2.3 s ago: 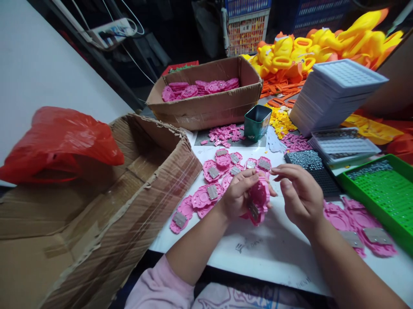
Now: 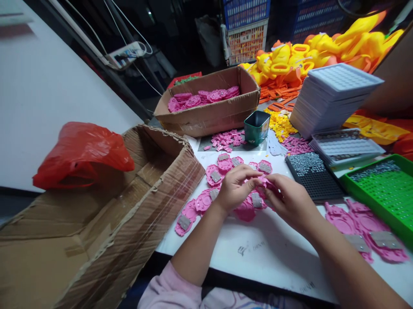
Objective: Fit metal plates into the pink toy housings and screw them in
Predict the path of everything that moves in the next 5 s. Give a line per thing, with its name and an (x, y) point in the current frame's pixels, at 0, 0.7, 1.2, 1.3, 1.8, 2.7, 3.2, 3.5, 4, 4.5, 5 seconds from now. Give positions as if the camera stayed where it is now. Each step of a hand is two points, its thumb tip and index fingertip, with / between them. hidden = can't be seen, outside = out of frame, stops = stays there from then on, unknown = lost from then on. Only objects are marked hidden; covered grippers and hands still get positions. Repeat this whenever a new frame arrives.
pink toy housing with metal plate: (261, 183) (263, 185) (267, 183) (270, 184) (262, 179) (281, 176) (281, 185) stops
left hand: (264, 181)/(265, 177) (265, 181)/(265, 181) (263, 177)/(262, 179) (259, 172)/(257, 175) (245, 160)/(248, 166) (263, 187)/(258, 177) (255, 181)/(256, 176) (253, 181)/(256, 178) (257, 182)/(252, 172) (259, 176)/(252, 160) (259, 180)/(246, 156)
right hand: (264, 187)/(261, 185) (262, 189)/(263, 189) (261, 186)/(261, 184) (258, 190)/(261, 173) (257, 187)/(265, 169) (273, 182)/(285, 179) (294, 148)/(295, 148) (293, 150)/(293, 149) (286, 148)/(292, 145) (281, 148)/(277, 140) (295, 158)/(301, 152)

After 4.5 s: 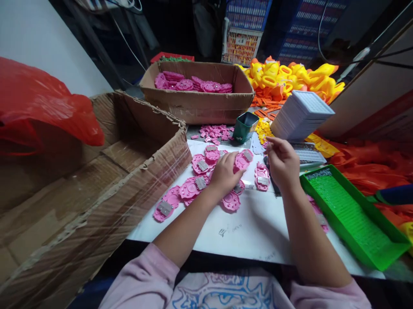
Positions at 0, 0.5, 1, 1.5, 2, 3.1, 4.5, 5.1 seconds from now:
pink toy housing with metal plate: (243, 160) (254, 160) (230, 175) (240, 189) (242, 190) (248, 189) (249, 184) (250, 183)
left hand: (244, 169)/(239, 154) (250, 169)/(240, 148) (224, 149)/(246, 158) (237, 159)/(261, 178) (237, 159)/(257, 181) (238, 160)/(261, 187) (243, 164)/(264, 173) (245, 161)/(263, 174)
right hand: (268, 145)/(265, 139) (280, 154)/(283, 151) (259, 163)/(259, 158) (252, 169)/(250, 166) (250, 171)/(247, 167) (254, 175)/(246, 176) (264, 164)/(266, 164) (263, 166)/(263, 159)

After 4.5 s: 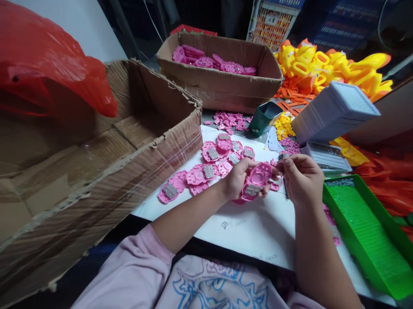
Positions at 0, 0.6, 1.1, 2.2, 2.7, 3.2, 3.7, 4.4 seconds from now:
pink toy housing with metal plate: (257, 180) (262, 178) (263, 180) (267, 183) (266, 185) (253, 174) (252, 171) (262, 174)
left hand: (259, 158)/(281, 171) (260, 156)/(280, 172) (263, 157)/(280, 176) (278, 171)/(277, 180) (265, 163)/(283, 180) (247, 153)/(272, 175) (250, 151)/(270, 163) (265, 161)/(265, 160)
right hand: (284, 161)/(285, 162) (283, 163)/(285, 156) (276, 164)/(279, 157) (279, 174)/(272, 176) (272, 147)/(265, 149) (233, 137)/(226, 135) (271, 154)/(277, 149) (274, 172)/(276, 164)

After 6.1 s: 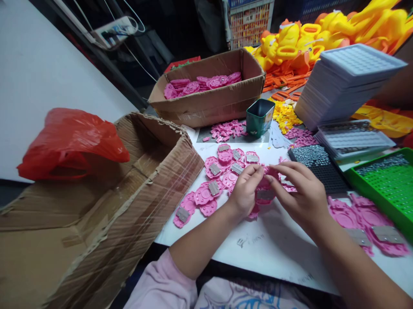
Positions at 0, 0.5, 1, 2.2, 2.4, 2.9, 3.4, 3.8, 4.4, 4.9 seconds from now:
pink toy housing with metal plate: (265, 187) (259, 186) (260, 192) (278, 172) (282, 175) (281, 177) (274, 184) stops
left hand: (264, 167)/(264, 173) (261, 168)/(263, 175) (262, 169)/(260, 182) (251, 158)/(254, 151) (258, 167)/(256, 163) (267, 180)/(259, 163) (252, 170)/(253, 164) (244, 164)/(250, 157) (253, 167)/(240, 147) (246, 159)/(237, 145)
right hand: (271, 179)/(271, 168) (270, 182)/(271, 178) (272, 192)/(268, 182) (272, 185)/(278, 172) (277, 185)/(287, 175) (284, 171)/(290, 163) unknown

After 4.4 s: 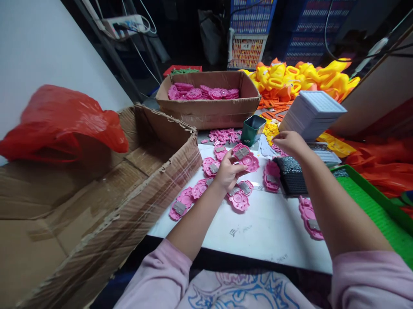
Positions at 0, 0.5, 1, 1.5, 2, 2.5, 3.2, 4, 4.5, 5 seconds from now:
pink toy housing with metal plate: (245, 158) (245, 162) (248, 162) (251, 165) (260, 172) (262, 171) (258, 170) (260, 177) stops
left hand: (249, 167)/(239, 151) (246, 160)/(237, 149) (250, 160)/(242, 150) (255, 166)/(250, 155) (259, 170)/(250, 165) (266, 184)/(272, 177) (257, 169)/(263, 166) (264, 176)/(260, 166) (266, 176)/(261, 168) (260, 166)/(258, 171)
right hand: (271, 145)/(272, 145) (264, 164)/(262, 163) (263, 162)/(261, 166) (262, 164)/(258, 168) (269, 159)/(268, 160) (234, 142)/(234, 143) (260, 157)/(266, 149) (264, 174)/(260, 165) (264, 174)/(262, 168) (264, 176)/(261, 170)

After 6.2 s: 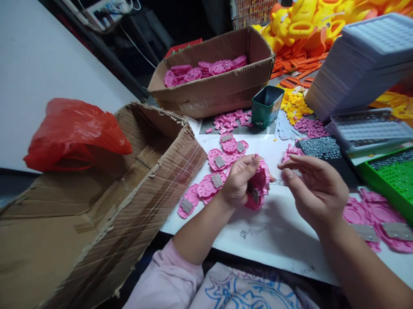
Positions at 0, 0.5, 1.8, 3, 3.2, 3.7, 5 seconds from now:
pink toy housing with metal plate: (258, 184) (260, 185) (276, 162) (267, 173) stops
pink toy housing with metal plate: hidden hidden (259, 181) (247, 154) (241, 149) (240, 158) (250, 155)
left hand: (259, 158)/(262, 169) (261, 165)/(263, 173) (271, 192)/(257, 178) (255, 159)/(246, 150) (253, 153)/(241, 143) (242, 144)/(233, 143) (256, 153)/(237, 143)
right hand: (283, 178)/(291, 158) (277, 187)/(273, 177) (268, 174)/(277, 165) (301, 124)/(305, 124) (295, 127)/(300, 127) (299, 129)/(302, 129) (274, 153)/(272, 153)

